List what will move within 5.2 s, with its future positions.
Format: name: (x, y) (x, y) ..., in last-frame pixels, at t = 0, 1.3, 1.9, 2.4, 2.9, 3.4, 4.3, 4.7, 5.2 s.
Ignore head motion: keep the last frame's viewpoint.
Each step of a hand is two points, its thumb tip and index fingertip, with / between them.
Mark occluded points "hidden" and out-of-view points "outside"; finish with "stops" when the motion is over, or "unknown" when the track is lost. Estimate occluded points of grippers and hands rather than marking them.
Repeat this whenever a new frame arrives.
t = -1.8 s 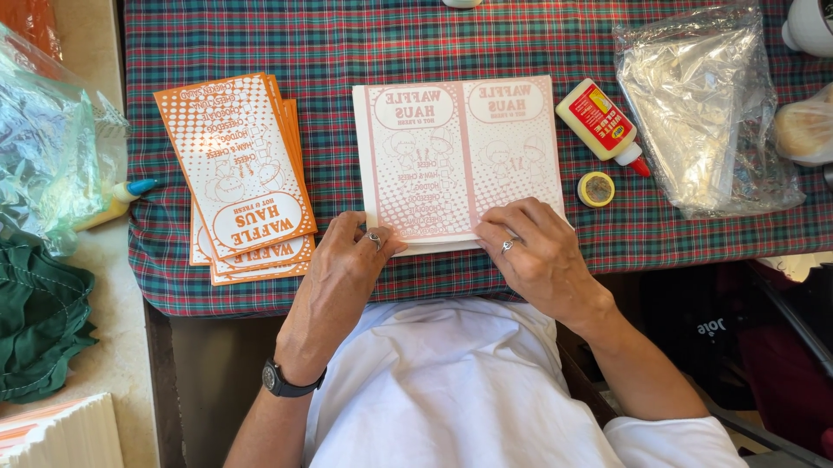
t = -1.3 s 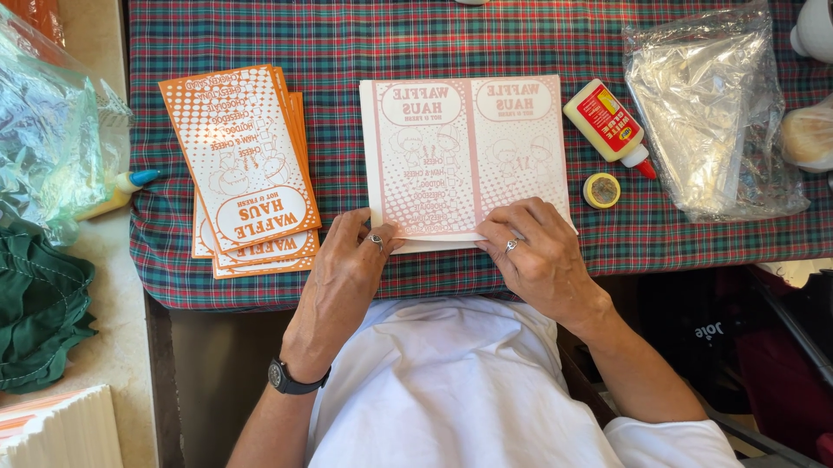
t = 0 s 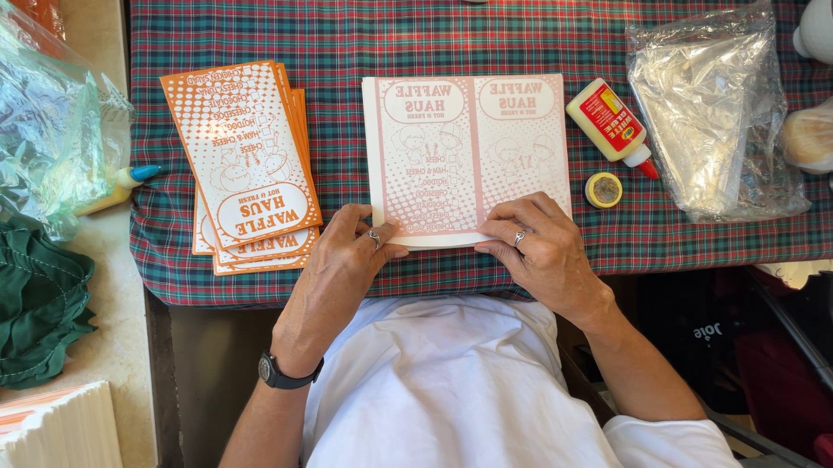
left hand: (392, 240)/(394, 234) (403, 244)/(395, 228) (404, 251)/(391, 227) (391, 240)/(388, 223) (394, 258)/(384, 228) (396, 252)/(385, 240) (389, 227)/(382, 236) (385, 228)/(366, 235) (410, 255)/(418, 241)
right hand: (477, 237)/(478, 231) (476, 234)/(477, 233) (477, 233)/(477, 234) (467, 239)/(467, 235) (469, 236)/(470, 238) (466, 230)/(469, 236) (469, 221)/(470, 222) stops

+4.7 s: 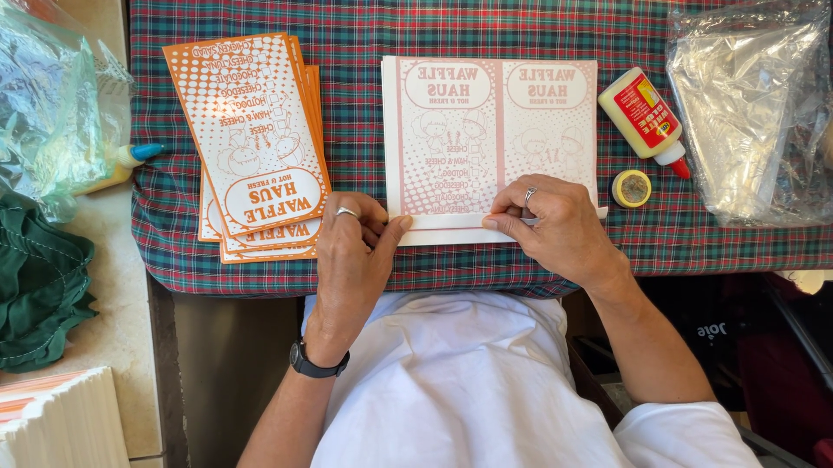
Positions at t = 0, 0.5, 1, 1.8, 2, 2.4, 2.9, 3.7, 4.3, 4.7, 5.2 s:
small round yellow cap: (631, 189) (631, 189) (631, 189) (631, 189) (631, 189) (631, 189) (617, 200) (592, 220) (504, 237) (506, 242) (509, 246)
left hand: (400, 218)/(381, 224) (426, 247)/(435, 233) (467, 271)/(475, 233) (481, 286)/(490, 222) (478, 289)/(491, 220) (481, 290)/(496, 217) (475, 290)/(497, 215) (474, 294)/(496, 218) (472, 298)/(494, 221) (473, 300)/(497, 225) (478, 304)/(498, 229)
right hand: (489, 212)/(489, 214) (488, 215)/(492, 217) (517, 217)/(518, 215) (527, 220)/(529, 214) (529, 221)/(533, 213) (545, 216)/(545, 211) (611, 199)/(597, 192) (568, 234)/(584, 216) (494, 251)/(500, 227) (499, 261)/(502, 236) (503, 266)/(507, 240)

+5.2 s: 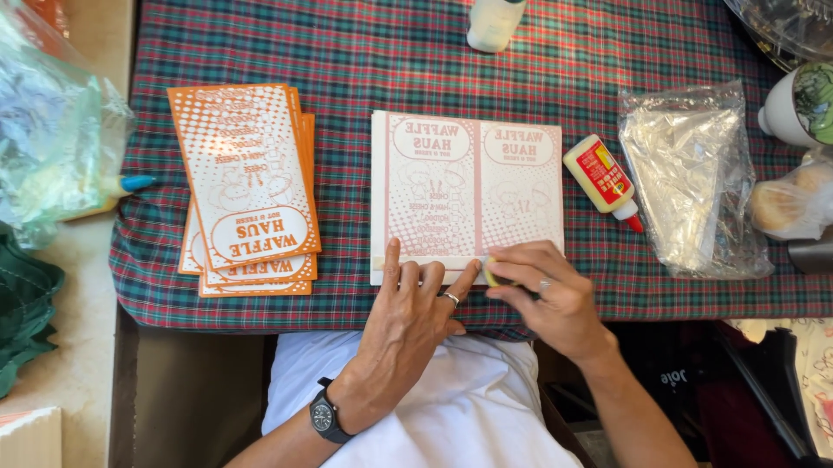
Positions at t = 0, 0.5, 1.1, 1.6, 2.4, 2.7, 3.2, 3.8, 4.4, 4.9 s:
Waffle Haus printed paper sheet: (474, 192) (481, 183) (477, 185) (478, 187) (474, 185) (476, 185) (480, 186) (440, 184) (437, 159) (453, 157)
small round yellow cap: (492, 272) (459, 267) (433, 254) (433, 258) (349, 224) (327, 223) stops
left hand: (461, 328)/(481, 258) (474, 316)/(444, 255) (470, 305)/(447, 247) (452, 269)/(441, 256) (355, 239)/(355, 227) (379, 255)/(387, 264) (386, 249)/(381, 268) (434, 276)/(442, 268) (452, 251)/(462, 250) (510, 261)/(490, 249)
right hand: (486, 291)/(490, 267) (444, 276)/(443, 252) (427, 285)/(451, 216) (469, 274)/(468, 258) (466, 272)/(463, 255) (466, 272)/(465, 256) (448, 262)/(458, 251) (501, 229)/(495, 235) (519, 245)/(516, 240) (516, 243)/(517, 249)

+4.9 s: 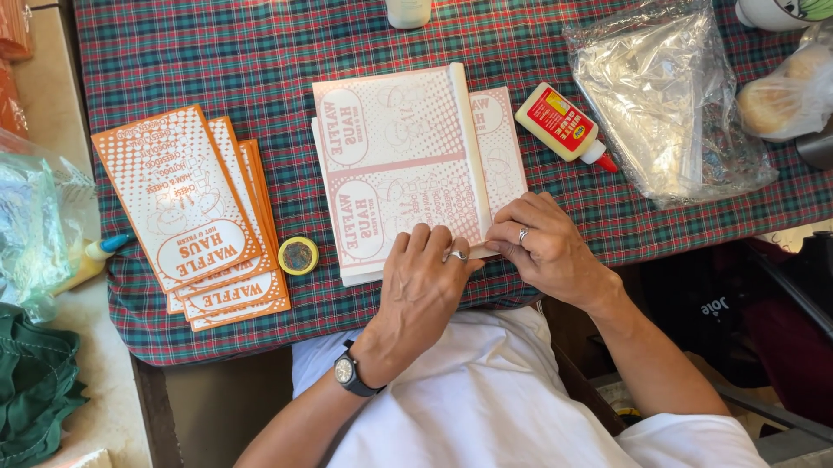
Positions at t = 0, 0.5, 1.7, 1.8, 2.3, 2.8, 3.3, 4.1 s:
left hand: (481, 257)/(461, 248) (481, 237)/(464, 239) (473, 237)/(465, 235) (476, 237)/(464, 233) (390, 257)/(371, 261) (377, 250)/(364, 263) (376, 244)/(357, 259) (335, 255)/(335, 259)
right hand: (485, 236)/(488, 241) (499, 234)/(494, 232) (507, 253)/(489, 257) (506, 256)/(491, 256) (464, 288)/(455, 252) (457, 284)/(447, 249) (458, 280)/(448, 246) (461, 278)/(449, 245)

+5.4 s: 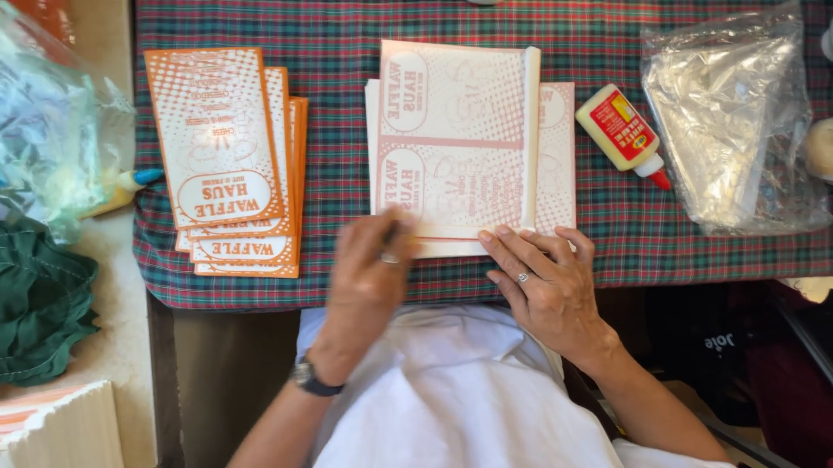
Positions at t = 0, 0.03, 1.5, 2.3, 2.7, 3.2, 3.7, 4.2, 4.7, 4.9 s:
Waffle Haus printed paper sheet: (457, 140) (457, 137) (454, 139) (454, 143) (443, 163) (434, 176) (451, 230) (438, 323) (433, 326) (435, 330)
small round yellow cap: hidden hidden (478, 251) (514, 248) (557, 221) (551, 78) (558, 136) stops
left hand: (416, 241)/(413, 224) (405, 236)/(399, 217) (477, 269)/(455, 223) (461, 258)/(444, 231) (487, 278)/(482, 269) (481, 274)/(495, 264) (507, 329)/(504, 324) (464, 291)/(464, 260) (459, 293)/(457, 284) (461, 299)/(460, 289)
right hand: (489, 269)/(484, 237) (490, 268)/(487, 233) (474, 280)/(480, 237) (495, 261)/(502, 232) (532, 234)/(554, 202) (520, 90)/(556, 47) (539, 191)/(525, 201) (486, 290)/(470, 285) (476, 294)/(460, 291) (485, 304)/(464, 285)

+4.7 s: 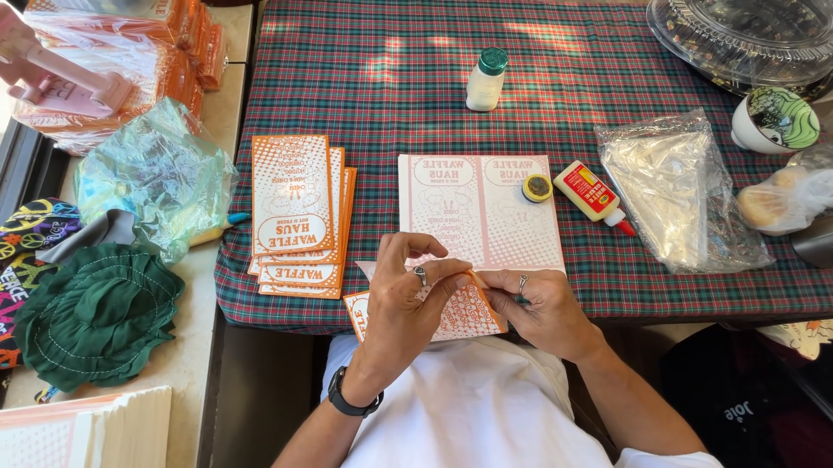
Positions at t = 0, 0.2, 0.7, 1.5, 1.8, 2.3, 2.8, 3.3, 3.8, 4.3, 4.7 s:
Waffle Haus printed paper sheet: (449, 306) (451, 305) (432, 288) (431, 294) (433, 291) (439, 283) (471, 196) stops
small round yellow cap: (538, 187) (538, 187) (538, 187) (538, 187) (538, 187) (538, 187) (538, 187) (538, 187) (538, 187) (545, 183) (479, 252)
left hand: (468, 270)/(467, 263) (470, 276)/(469, 267) (428, 252)/(426, 250) (425, 260)/(426, 251) (426, 259)/(429, 251) (428, 247)/(431, 243) (456, 243)/(469, 243) (447, 265)/(454, 261) (448, 257)/(450, 263) (453, 261)/(460, 250) (454, 261)/(461, 247)
right hand: (481, 287)/(469, 284) (488, 288)/(472, 272) (485, 299)/(488, 296) (494, 292)/(492, 293) (494, 292)/(492, 291) (502, 292)/(507, 265) (505, 246)/(507, 253) (505, 255)/(497, 257) (503, 260)/(501, 263) (540, 199)/(544, 187) (470, 273)/(471, 256)

